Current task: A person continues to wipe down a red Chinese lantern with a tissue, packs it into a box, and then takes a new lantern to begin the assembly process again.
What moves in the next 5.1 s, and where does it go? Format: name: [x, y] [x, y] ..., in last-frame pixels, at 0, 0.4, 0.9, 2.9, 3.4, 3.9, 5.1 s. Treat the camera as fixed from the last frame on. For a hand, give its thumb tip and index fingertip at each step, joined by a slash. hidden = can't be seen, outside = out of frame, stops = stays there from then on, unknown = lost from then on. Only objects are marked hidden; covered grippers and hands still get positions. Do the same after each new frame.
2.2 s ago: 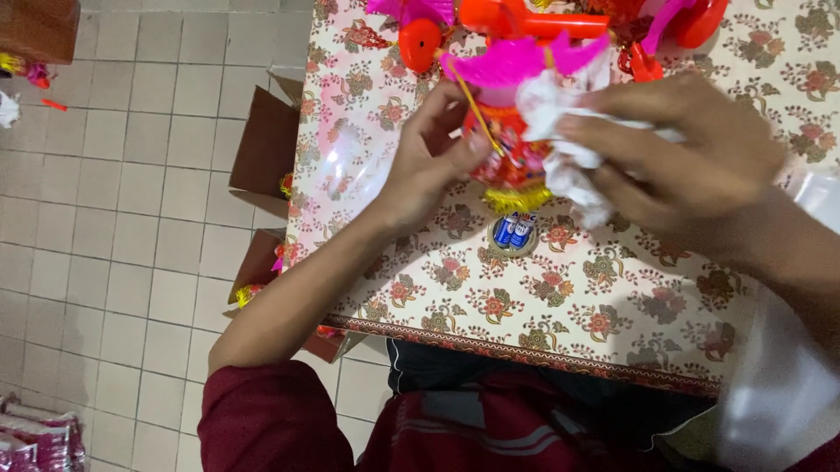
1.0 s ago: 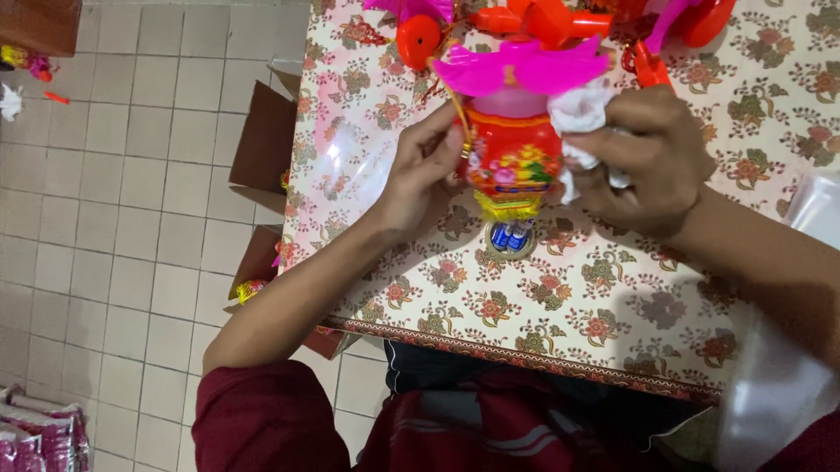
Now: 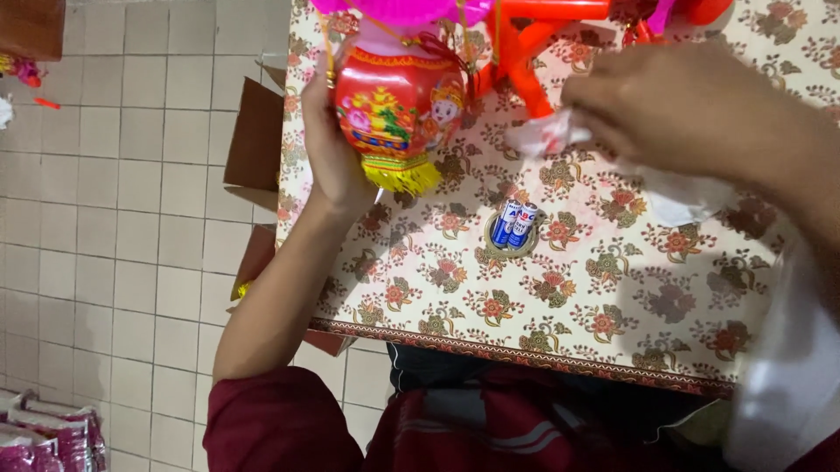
red lantern with pink roof: [398, 89] [386, 91] [452, 125] [257, 151] [309, 122] [418, 133] [418, 133]
white tissue: [637, 164] [683, 163] [666, 116] stops
left hand: [320, 63]/[381, 63] [306, 68]/[365, 43] [403, 182]/[415, 61] [305, 100]/[269, 44] [345, 71]/[308, 48] [367, 84]/[352, 64] [362, 98]/[290, 53]
right hand: [588, 119]/[593, 110] [615, 73]/[638, 63] [542, 105]/[557, 49] unknown

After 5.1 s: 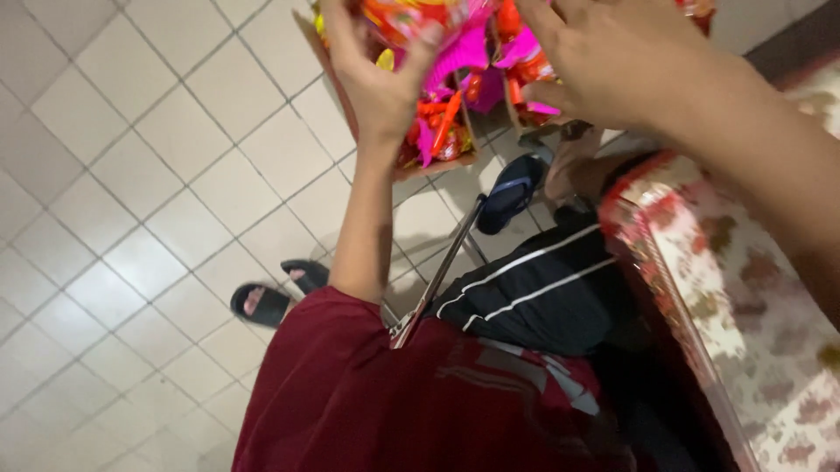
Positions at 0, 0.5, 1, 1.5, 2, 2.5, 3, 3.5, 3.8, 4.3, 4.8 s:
red lantern with pink roof: [413, 24] [423, 19] [434, 14] [433, 67] stops
orange lantern handle tube: hidden [537, 7] [731, 128] [602, 111] [612, 120] [580, 138] [574, 150] [583, 133] [593, 139] [584, 144] [584, 128]
orange handle cap: hidden hidden hidden [577, 101] [578, 107] [550, 135] [549, 142] [549, 120] [547, 122] [546, 122] [544, 111]

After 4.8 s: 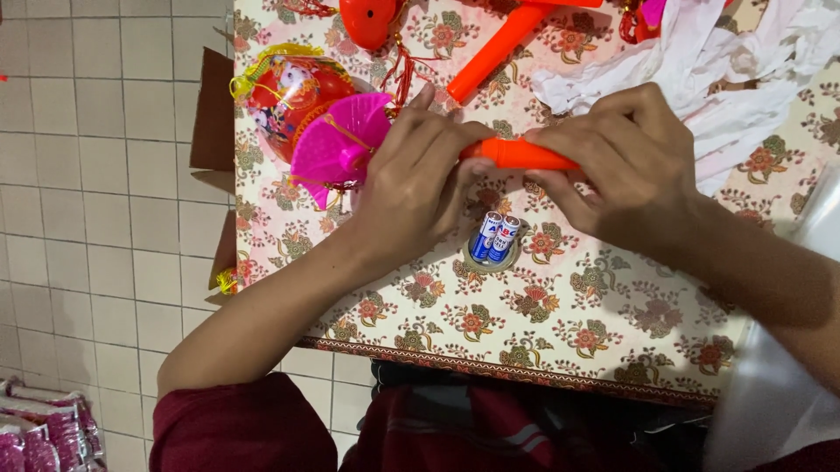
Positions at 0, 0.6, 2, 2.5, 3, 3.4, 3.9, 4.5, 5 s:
orange lantern handle tube: [538, 156] [528, 154] [479, 195] [487, 197] [502, 215] [503, 223] [498, 241] [507, 215] [512, 227]
orange handle cap: [480, 151] [475, 149] hidden hidden [502, 184] stops
blue and white battery: [503, 239] [503, 239] [503, 239] [571, 183] [574, 208] [566, 198] [552, 236] [573, 216] [549, 230]
left hand: [487, 160]/[485, 139] [484, 155]/[479, 140] [504, 215]/[508, 177] [511, 211]/[515, 183] [513, 223]/[541, 193] [521, 230]/[534, 204] [531, 266]/[545, 215] [533, 239]/[541, 187] [526, 244]/[537, 200]
right hand: [516, 162]/[534, 134] [517, 157]/[539, 130] [503, 231]/[517, 213] [577, 209]/[599, 190] [583, 207]/[608, 188] [581, 184]/[602, 174] [532, 240]/[531, 208] [559, 225]/[577, 192] [541, 210]/[551, 206]

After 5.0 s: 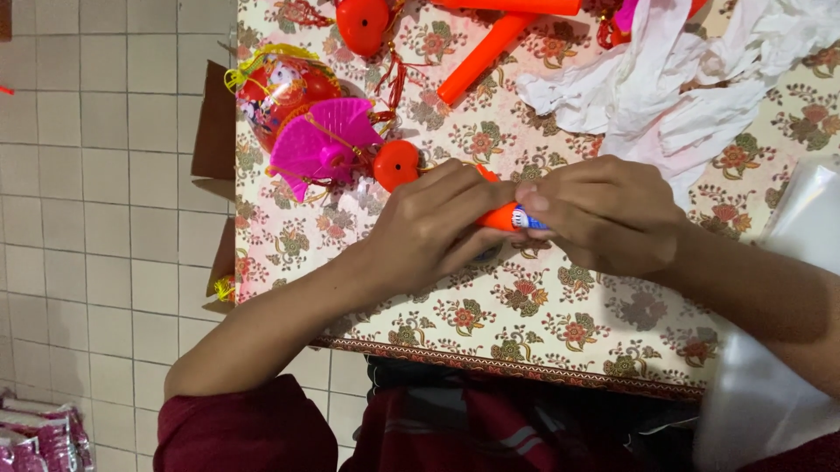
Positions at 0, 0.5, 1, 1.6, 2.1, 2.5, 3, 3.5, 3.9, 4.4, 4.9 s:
red lantern with pink roof: [302, 118] [302, 118] [302, 118] [302, 118] [302, 118] [302, 118] [302, 118] [302, 118] [331, 114] [384, 102] [384, 102]
orange lantern handle tube: [496, 218] [490, 200] [491, 213] [447, 223] [465, 220] [476, 232] [444, 202] [454, 172] [464, 182] [470, 206] [480, 207]
orange handle cap: [487, 173] [487, 173] [487, 173] [487, 173] [487, 173] [487, 173] [487, 173] [490, 174] [533, 146] [502, 191] [509, 191]
blue and white battery: [529, 216] [595, 185] [523, 220] hidden hidden hidden hidden hidden hidden hidden hidden
blue and white battery: [478, 247] [478, 247] [478, 247] [523, 239] [560, 233] [530, 264] [456, 207] [470, 159] [489, 164] hidden hidden
left hand: [510, 233]/[519, 192] [497, 202]/[508, 175] [507, 219]/[503, 195] [486, 216]/[461, 220] [494, 220]/[474, 218] [495, 226]/[492, 220] [465, 223]/[464, 208] [467, 180]/[484, 146] [475, 194]/[486, 157] [483, 221]/[477, 206] [485, 223]/[487, 185]
right hand: [525, 204]/[532, 198] [568, 189]/[556, 186] [517, 240]/[544, 237] [476, 244]/[496, 220] [563, 250]/[567, 218] [562, 275]/[571, 279] [542, 170]/[545, 210] [500, 185]/[495, 163] [515, 170]/[541, 129] [494, 206]/[508, 178] [491, 208]/[515, 184]

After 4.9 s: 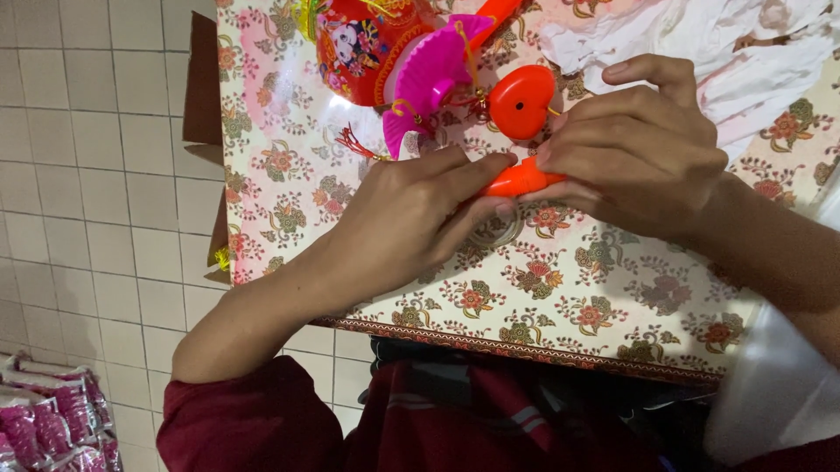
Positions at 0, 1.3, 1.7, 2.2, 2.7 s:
orange handle cap: [542, 172] [548, 173] [551, 179] [569, 161] [566, 168]
left hand: [505, 204]/[509, 160] [505, 197]/[501, 172] [520, 218]/[494, 171] [496, 190]/[509, 154] [500, 192]/[501, 192]
right hand: [511, 186]/[539, 159] [550, 192]/[538, 153] [550, 193]/[540, 158] [561, 178]/[548, 143] [558, 190]/[548, 153]

